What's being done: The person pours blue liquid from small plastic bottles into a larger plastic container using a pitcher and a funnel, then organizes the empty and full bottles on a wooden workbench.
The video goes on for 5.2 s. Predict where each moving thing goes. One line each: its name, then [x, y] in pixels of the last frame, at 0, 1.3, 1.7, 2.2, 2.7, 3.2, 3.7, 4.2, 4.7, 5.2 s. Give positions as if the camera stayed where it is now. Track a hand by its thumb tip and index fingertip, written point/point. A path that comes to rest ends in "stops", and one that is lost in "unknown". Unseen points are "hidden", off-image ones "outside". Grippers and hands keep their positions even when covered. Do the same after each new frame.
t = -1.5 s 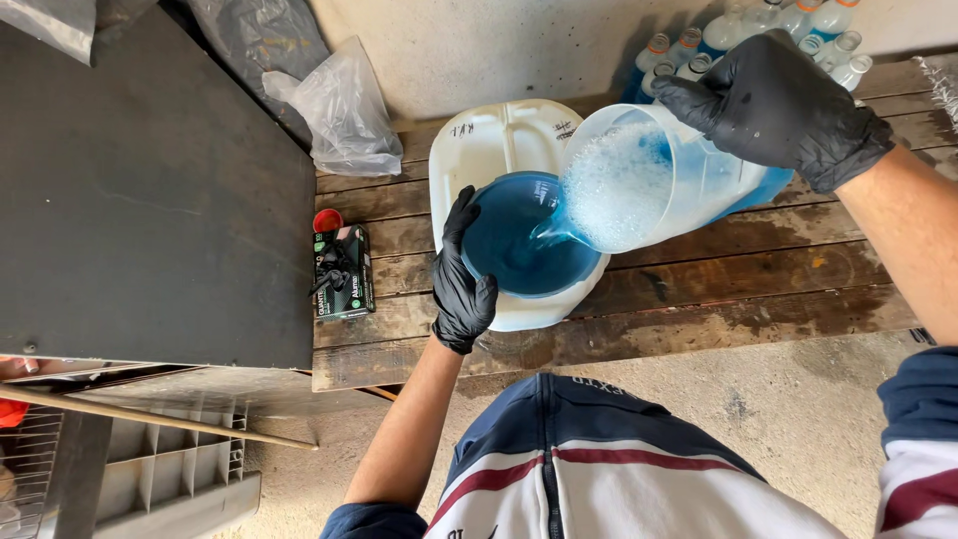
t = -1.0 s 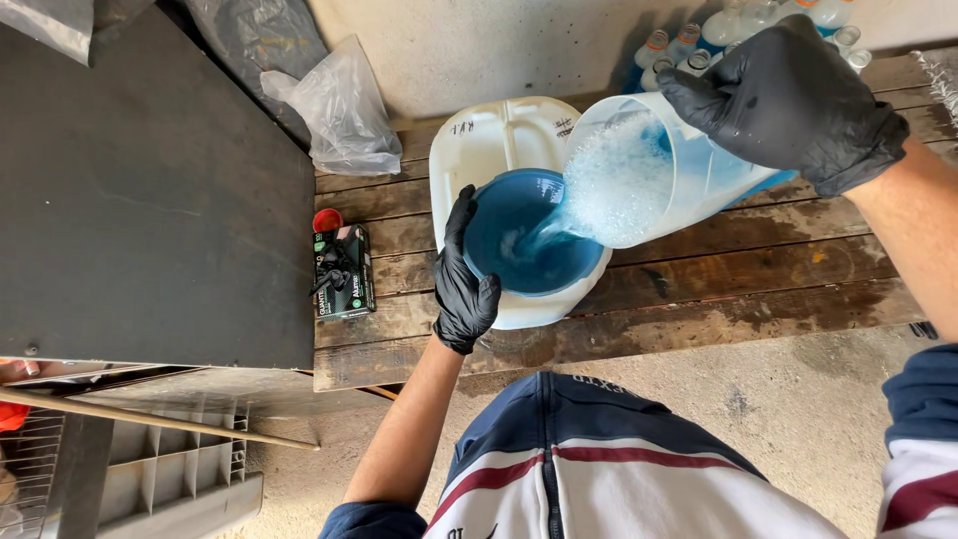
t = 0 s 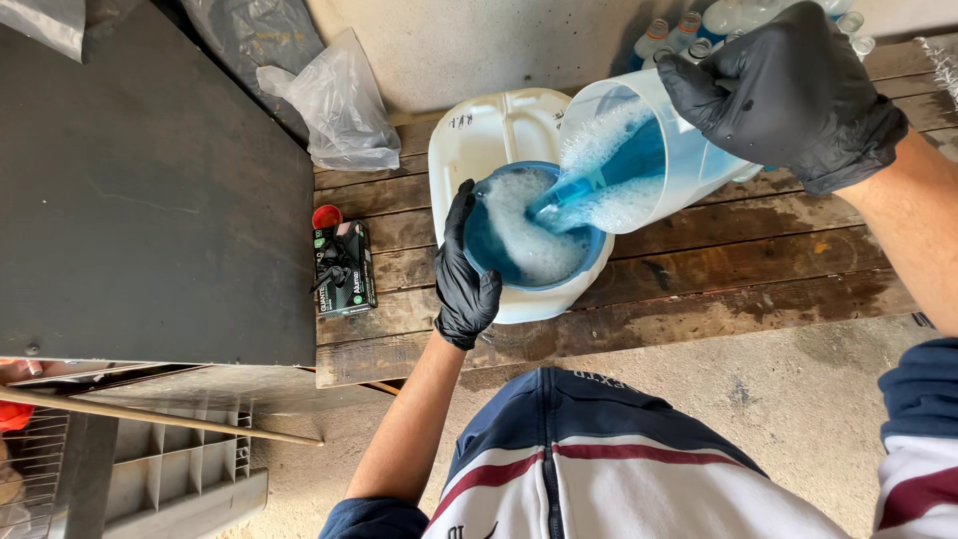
clear plastic pitcher: [666, 147] [670, 129] [669, 124] [667, 121] [662, 124] [653, 123] [643, 124] [676, 139] [756, 280] [890, 381]
left hand: [496, 267]/[462, 191] [497, 270]/[460, 194] [496, 271]/[463, 194] [495, 273]/[462, 193] [498, 275]/[463, 195] [499, 273]/[463, 194] [498, 271]/[464, 194] [495, 276]/[464, 198] [381, 306]/[394, 267] unknown
right hand: [670, 70]/[727, 106] [672, 75]/[726, 112] [667, 89]/[741, 128] [675, 98]/[750, 136] [671, 117]/[754, 150] [669, 142]/[741, 154] [667, 159]/[737, 173] [796, 118]/[763, 164] [814, 321]/[820, 335] [939, 419]/[923, 446]

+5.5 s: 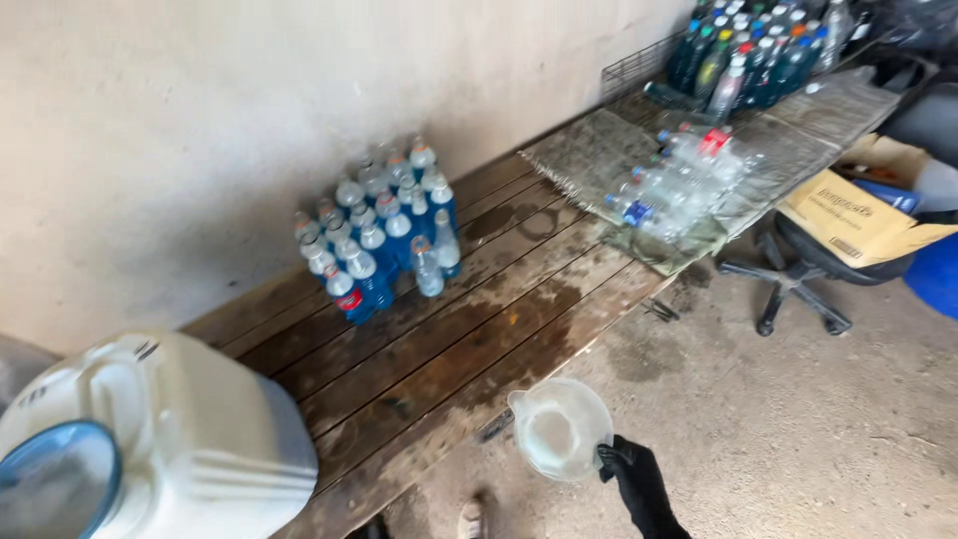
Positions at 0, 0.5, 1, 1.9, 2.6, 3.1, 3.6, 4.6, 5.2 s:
clear plastic pitcher: [560, 430] [512, 343] [496, 308] [502, 314] stops
clear bottle with orange neck ring: [427, 266] [427, 266] [427, 266] [416, 265] [412, 310] [416, 290] [418, 288] [422, 276] [444, 291]
slim clear plastic bottle: [446, 244] [446, 244] [446, 244] [473, 239] [567, 242] [567, 242] [531, 239] [523, 239] [566, 250]
right hand: [600, 448]/[601, 468] [541, 354]/[545, 369] [537, 292]/[538, 296] [469, 250]/[464, 223] [575, 254]/[546, 243] [568, 280]/[538, 261] [496, 269]/[485, 257] [494, 276]/[492, 267] [568, 269]/[541, 258]

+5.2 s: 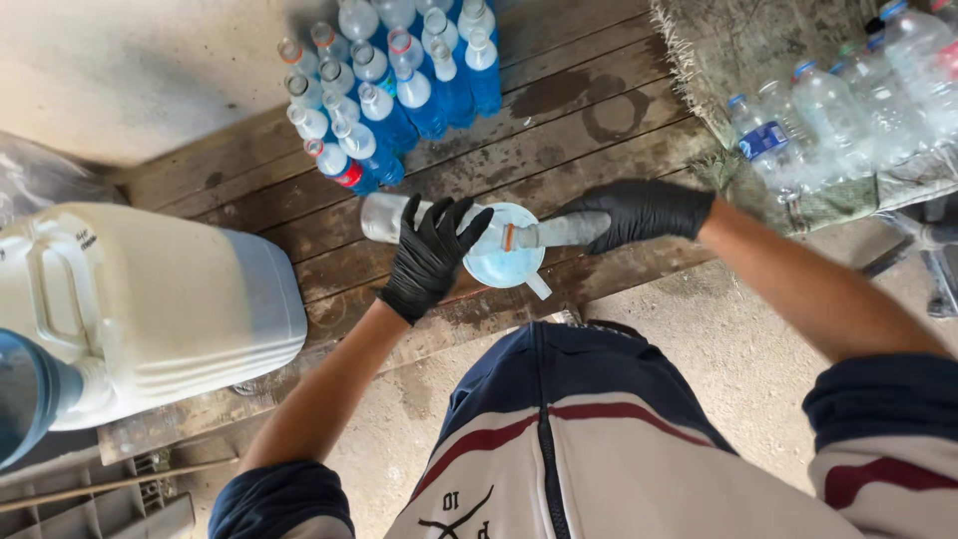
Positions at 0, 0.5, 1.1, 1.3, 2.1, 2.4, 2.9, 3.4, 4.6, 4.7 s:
clear bottle with orange neck ring: [431, 225] [593, 154] [833, 102] [855, 90] [769, 163] [763, 170] [769, 170] [764, 166] [799, 139] [796, 142]
slim clear plastic bottle: [596, 226] [666, 205] [866, 90] [864, 80] [867, 97] stops
left hand: [451, 244]/[490, 210] [605, 175]/[594, 105] [873, 80]/[798, 84] [901, 62]/[822, 74] [804, 124]/[734, 143] [789, 140]/[725, 137] [805, 137]/[728, 144] [794, 130]/[726, 138] [820, 123]/[743, 131] [815, 125]/[741, 131]
right hand: [587, 254]/[563, 219] [659, 225]/[676, 167] [887, 83]/[921, 37] [889, 71]/[933, 18] [907, 125]/[928, 71] [870, 183]/[864, 166] [835, 153]/[863, 100] [827, 134]/[817, 112] [901, 140]/[918, 96] [891, 146]/[909, 102]

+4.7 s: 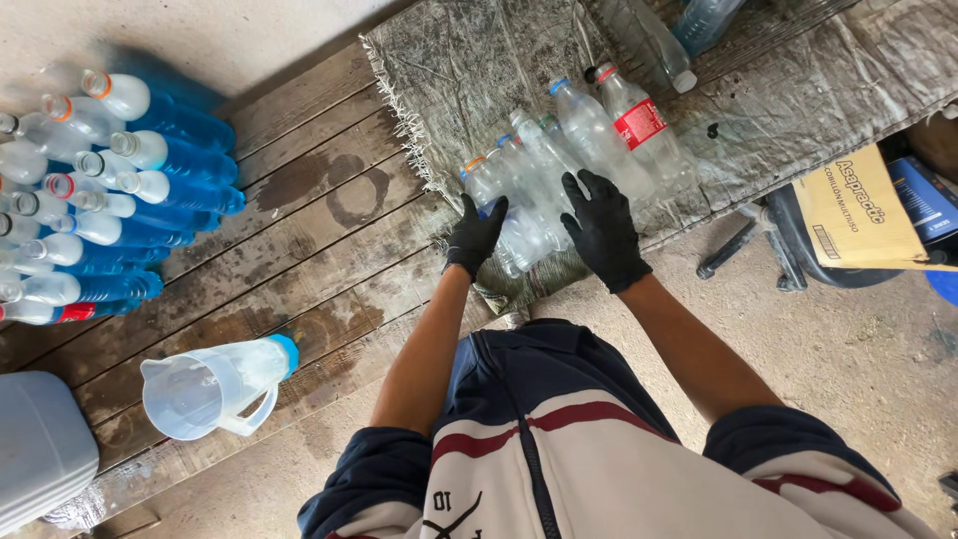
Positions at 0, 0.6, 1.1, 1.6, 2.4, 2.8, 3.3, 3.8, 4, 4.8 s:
clear bottle with orange neck ring: [506, 210] [489, 199] stops
plastic bottle with red label: [64, 311] [64, 311] [64, 311] [64, 311] [64, 311] [58, 301] [75, 303] [62, 326] [40, 354] [78, 473]
clear bottle with white neck: [78, 289] [78, 289] [78, 289] [78, 289] [78, 289] [73, 281] [91, 282] [104, 289] [118, 280] [257, 364]
left hand: [507, 198]/[466, 197] [502, 200]/[459, 200] [420, 259]/[384, 240] [105, 462]/[73, 435] [72, 310]/outside [73, 291]/[20, 293] [88, 295]/[45, 291] [71, 322]/[32, 312] [50, 354]/[4, 335] [88, 489]/[47, 450]
right hand: [566, 219]/[566, 179] [565, 219]/[579, 172] [474, 263]/[468, 221] [269, 312]/[249, 284] [92, 311]/[66, 275] [78, 302]/[69, 277] [70, 304]/[71, 265] [91, 314]/[80, 275] [106, 312]/[93, 263] [242, 403]/[241, 355]

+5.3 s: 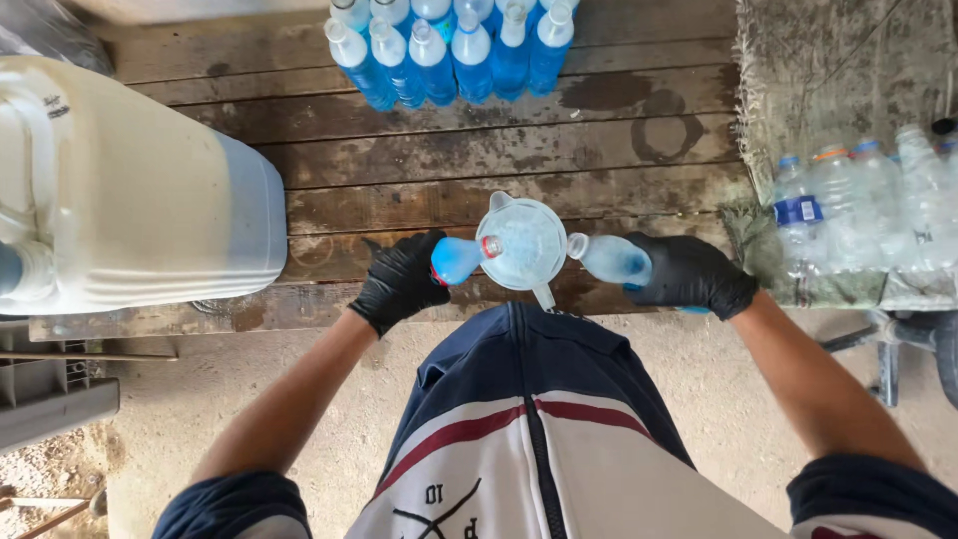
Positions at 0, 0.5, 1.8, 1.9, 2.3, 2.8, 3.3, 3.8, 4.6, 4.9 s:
plastic bottle with red label: [434, 265] [423, 248] [427, 196] [431, 191] [454, 180] [467, 180] [467, 166] [470, 149] stops
clear bottle with white neck: [636, 268] [644, 263] [633, 223] [629, 221] [628, 209] [616, 202] [618, 197] [632, 192] [630, 188] [628, 202]
left hand: [455, 294]/[444, 237] [432, 275]/[437, 225] [448, 192]/[458, 198] [457, 190]/[467, 197] [471, 189]/[489, 196] [496, 193]/[504, 192] [518, 193]/[519, 172] [468, 166]/[523, 161] [524, 170]/[544, 128] [526, 179]/[545, 136]
right hand: [622, 300]/[621, 247] [630, 298]/[623, 237] [638, 258]/[625, 215] [629, 254]/[615, 214] [609, 241]/[597, 213] [598, 224]/[588, 213] [595, 234]/[584, 215] [578, 228]/[568, 203] [552, 219]/[545, 184] [547, 218]/[542, 178]

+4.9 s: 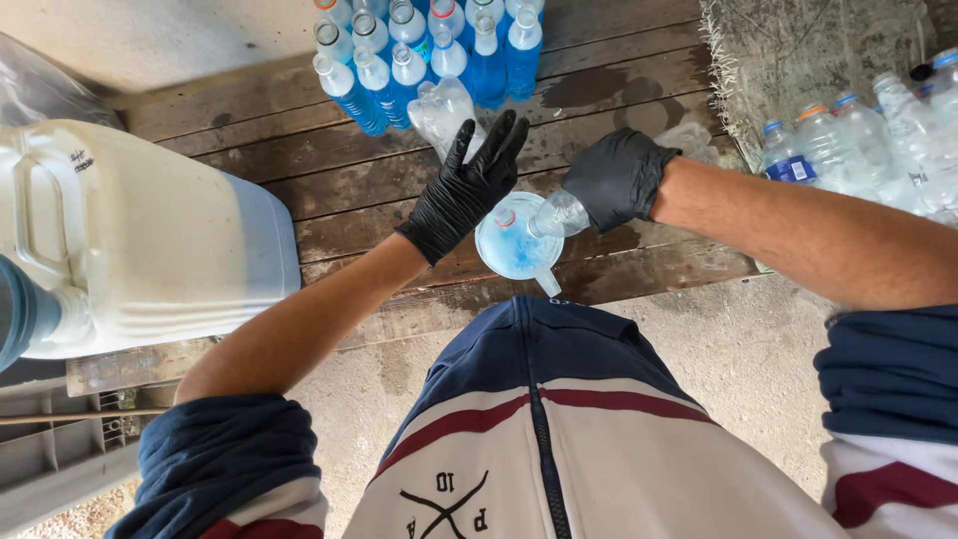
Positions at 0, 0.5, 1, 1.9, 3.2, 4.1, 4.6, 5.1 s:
plastic bottle with red label: [463, 148] [453, 172] [564, 127] [889, 108] [920, 130] outside stops
clear bottle with white neck: [618, 181] [624, 222] [653, 209] outside hidden [868, 168] stops
left hand: [518, 174]/[529, 130] [466, 181]/[488, 160] [582, 161]/[581, 88] outside/[889, 91] outside/[904, 99] [870, 158]/[774, 166] [877, 146]/[773, 178] [907, 69]/[909, 53]
right hand: [543, 208]/[533, 172] [605, 221]/[600, 177] [659, 206]/[666, 161] outside outside outside outside outside

